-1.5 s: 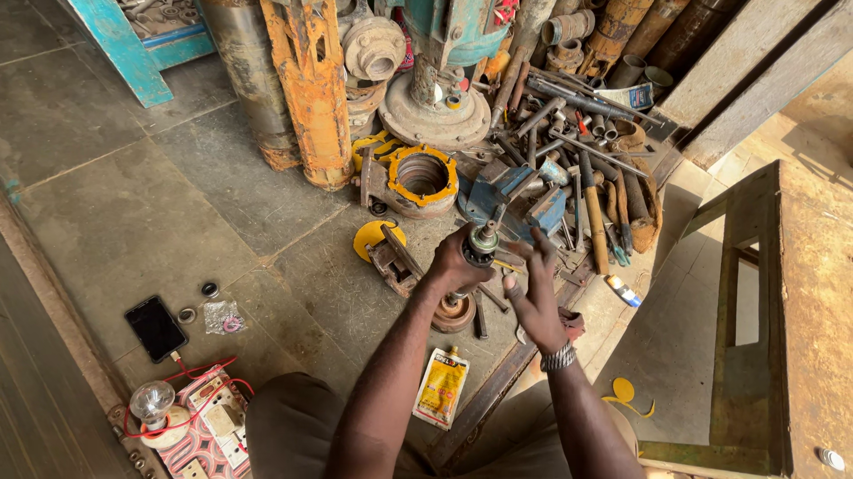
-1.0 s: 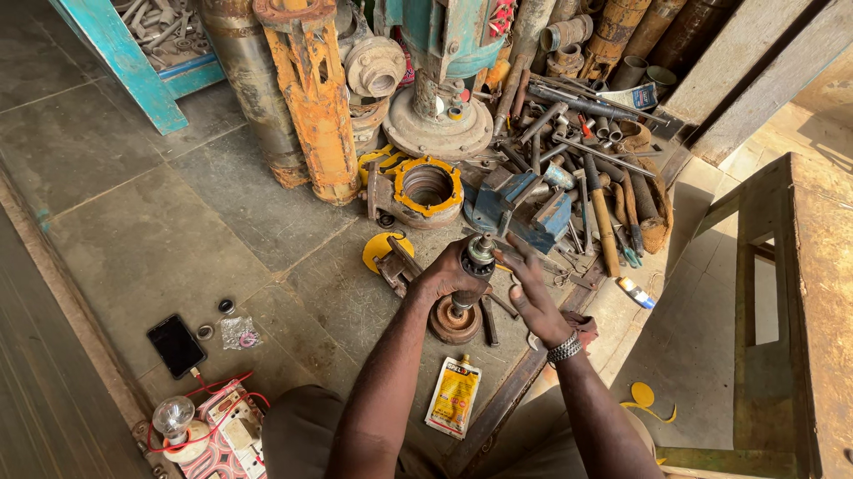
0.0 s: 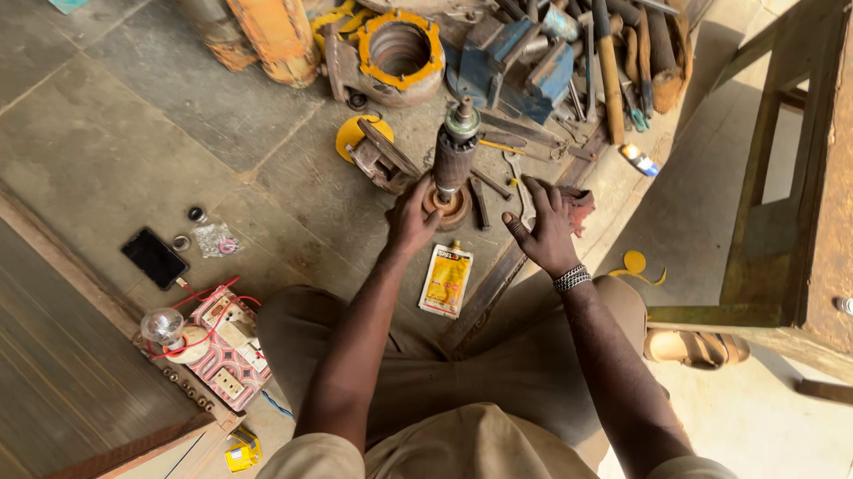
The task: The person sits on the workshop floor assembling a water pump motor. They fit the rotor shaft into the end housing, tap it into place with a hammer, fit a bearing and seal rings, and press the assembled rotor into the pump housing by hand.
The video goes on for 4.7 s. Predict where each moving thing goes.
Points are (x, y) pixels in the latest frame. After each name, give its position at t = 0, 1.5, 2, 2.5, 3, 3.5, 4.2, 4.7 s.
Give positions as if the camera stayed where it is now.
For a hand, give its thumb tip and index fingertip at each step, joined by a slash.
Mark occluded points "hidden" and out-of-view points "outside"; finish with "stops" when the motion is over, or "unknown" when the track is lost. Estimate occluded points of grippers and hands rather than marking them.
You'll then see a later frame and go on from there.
round rusty end housing: (382, 158) (312, 187) (300, 199) (304, 203) (306, 205) (302, 177) stops
large yellow disc: (359, 136) (359, 136) (362, 124) (416, 157) (460, 141) stops
small silver ring: hidden hidden (344, 145) (344, 145) (367, 153) (367, 184) (367, 232) (377, 224)
left hand: (444, 211)/(432, 169) (286, 208)/(260, 192) (258, 204)/(251, 208) (264, 201)/(248, 215) (281, 185)/(244, 204) (296, 158)/(259, 153) (384, 274)/(376, 256) (417, 252)/(378, 219)
right hand: (506, 220)/(527, 180) (411, 162)/(396, 141) (370, 167)/(352, 137) (401, 157)/(384, 135) (386, 157)/(360, 154) (559, 131)/(559, 124) (423, 247)/(412, 226) (472, 202)/(480, 197)

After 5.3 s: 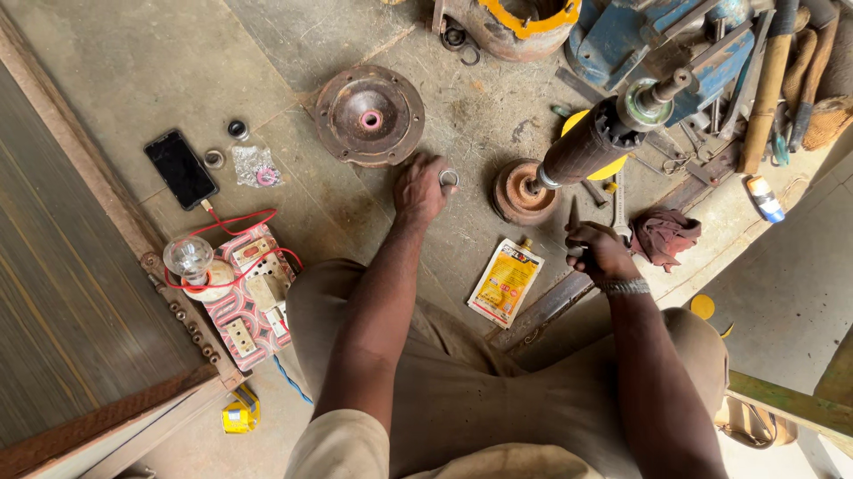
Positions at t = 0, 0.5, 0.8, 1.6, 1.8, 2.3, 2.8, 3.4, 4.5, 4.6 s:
small silver ring: (448, 178) (450, 175) (452, 173) (455, 171) (455, 169) (455, 170) (450, 171) (442, 174) (713, 355) (718, 360)
dark steel chisel: (574, 229) (522, 249) (493, 233) (470, 161) (474, 155) (468, 154) (506, 222) (595, 221) (805, 360) (805, 360)
left hand: (454, 188)/(448, 163) (450, 185)/(444, 163) (451, 186)/(446, 162) (458, 184)/(443, 170) (457, 184)/(445, 172) (461, 189)/(447, 171) (457, 174)/(441, 160) (448, 181)/(436, 164) (720, 369)/(768, 383) (722, 373)/(773, 388)
right hand: (565, 225)/(557, 221) (507, 261)/(508, 247) (480, 240)/(483, 233) (462, 147)/(471, 147) (463, 147)/(473, 145) (461, 150)/(468, 147) (500, 236)/(505, 230) (592, 229)/(595, 213) (692, 363)/(718, 362) (697, 370)/(722, 371)

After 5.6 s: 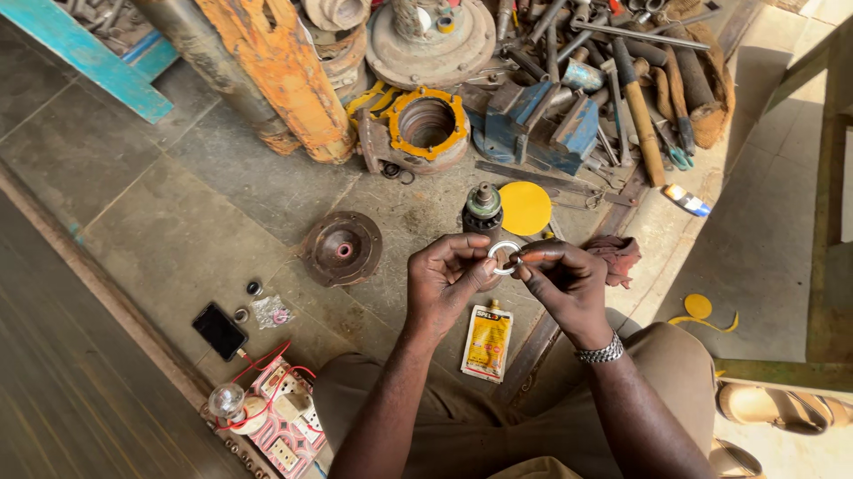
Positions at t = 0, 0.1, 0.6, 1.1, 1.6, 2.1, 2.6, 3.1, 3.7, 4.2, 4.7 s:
small silver ring: (504, 257) (509, 251) (514, 268) (544, 294) (552, 299) (546, 273) (497, 298) (504, 248) (488, 195) (485, 202) (487, 208)
left hand: (487, 265)/(486, 247) (490, 262)/(488, 242) (496, 276)/(493, 276) (525, 294)/(522, 301) (530, 308)/(531, 318) (519, 276)/(523, 263) (495, 289)/(487, 263) (479, 262)/(452, 220) (448, 276)/(428, 243) (481, 221)/(469, 197) (483, 226)/(478, 208)
right hand: (523, 270)/(525, 255) (527, 265)/(532, 248) (531, 275)/(545, 274) (558, 295)/(575, 303) (556, 297)/(581, 301) (550, 277)/(571, 287) (492, 323)/(490, 283) (501, 265)/(510, 232) (490, 214)/(494, 178) (494, 221)/(502, 170) (495, 228)/(497, 200)

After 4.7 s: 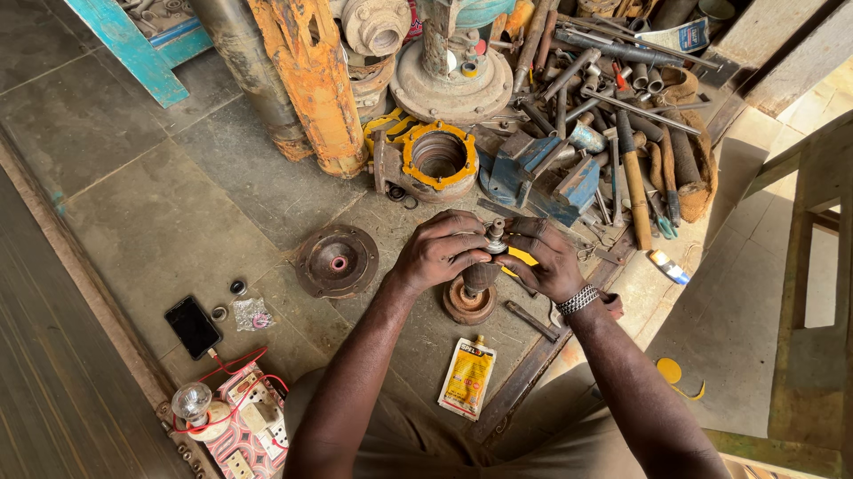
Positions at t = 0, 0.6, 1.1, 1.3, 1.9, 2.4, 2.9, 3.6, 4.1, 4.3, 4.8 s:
dark steel chisel: (530, 321) (530, 321) (530, 321) (530, 321) (536, 318) (536, 327) (580, 232) (540, 212) stops
left hand: (488, 261)/(485, 242) (493, 262)/(489, 246) (498, 258)/(490, 243) (484, 242)/(476, 218) (503, 248)/(480, 226) (497, 257)/(484, 241) (511, 259)/(491, 239) (504, 252)/(495, 242) stops
right hand: (497, 264)/(504, 238) (497, 259)/(504, 247) (520, 263)/(523, 244) (541, 288)/(544, 271) (526, 315)/(521, 288) (512, 317)/(522, 308) (566, 235)/(644, 203) (518, 216)/(557, 181) (517, 214)/(554, 180) (518, 217)/(553, 183) (519, 219)/(561, 184)

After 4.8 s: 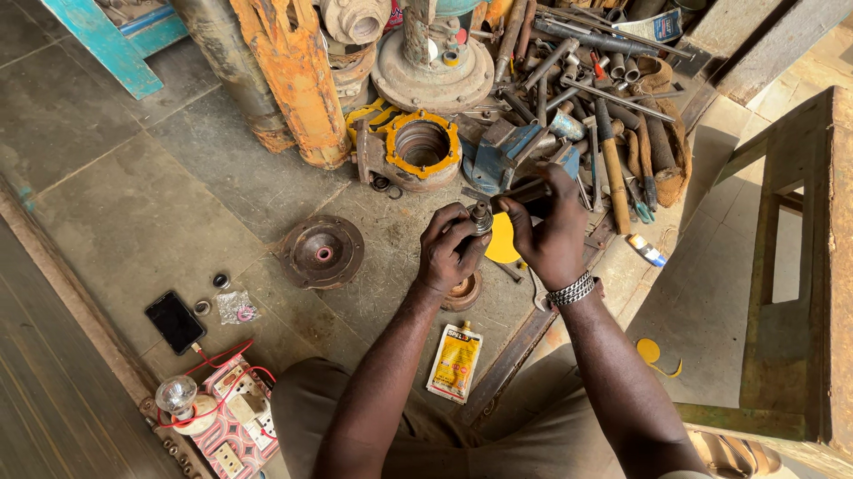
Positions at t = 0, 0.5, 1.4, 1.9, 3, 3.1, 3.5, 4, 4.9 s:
dark steel chisel: (524, 193) (520, 193) (517, 191) (513, 191) (519, 196) (515, 194) (514, 195) (512, 207) (526, 195)
left hand: (488, 235)/(477, 227) (486, 234)/(477, 226) (485, 234)/(476, 224) (485, 235)/(473, 222) (484, 235)/(474, 222) (484, 234)/(474, 221) (484, 234)/(474, 221) (484, 236)/(474, 222) (517, 221)/(477, 182)
right hand: (501, 201)/(541, 165) (497, 204)/(528, 166) (498, 201)/(523, 167) (497, 201)/(525, 165) (499, 202)/(527, 169) (498, 206)/(525, 170) (498, 207)/(525, 171) (490, 212)/(517, 176) (517, 201)/(566, 152)

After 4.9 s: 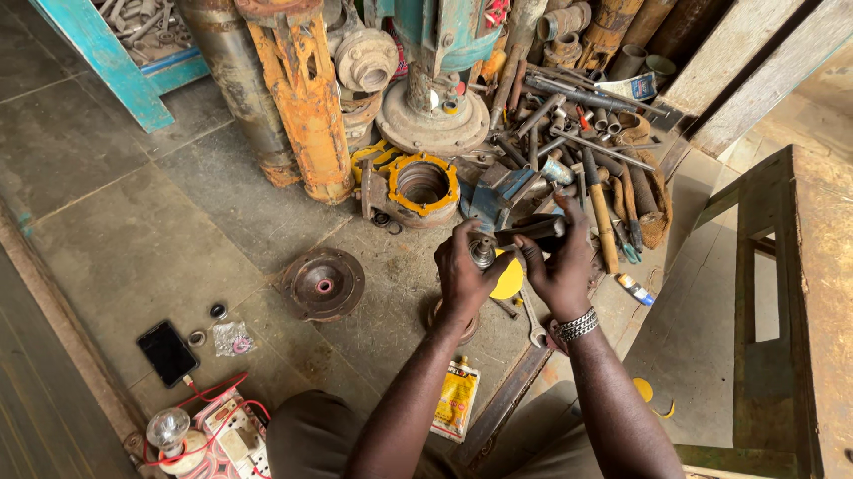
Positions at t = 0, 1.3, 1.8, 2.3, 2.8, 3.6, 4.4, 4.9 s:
dark steel chisel: (530, 232) (506, 218) (505, 212) (520, 221) (525, 229) (517, 330) (528, 347) (528, 347)
left hand: (517, 257)/(479, 220) (487, 272)/(474, 255) (486, 273)/(475, 254) (485, 272)/(473, 255) (484, 271)/(473, 256) (492, 276)/(497, 251) (458, 192)/(496, 189) (448, 295)/(432, 230)
right hand: (518, 237)/(563, 194) (497, 226)/(523, 184) (497, 223)/(517, 184) (509, 230)/(534, 193) (514, 233)/(544, 198) (495, 336)/(503, 302) (441, 285)/(467, 252) (444, 285)/(472, 252)

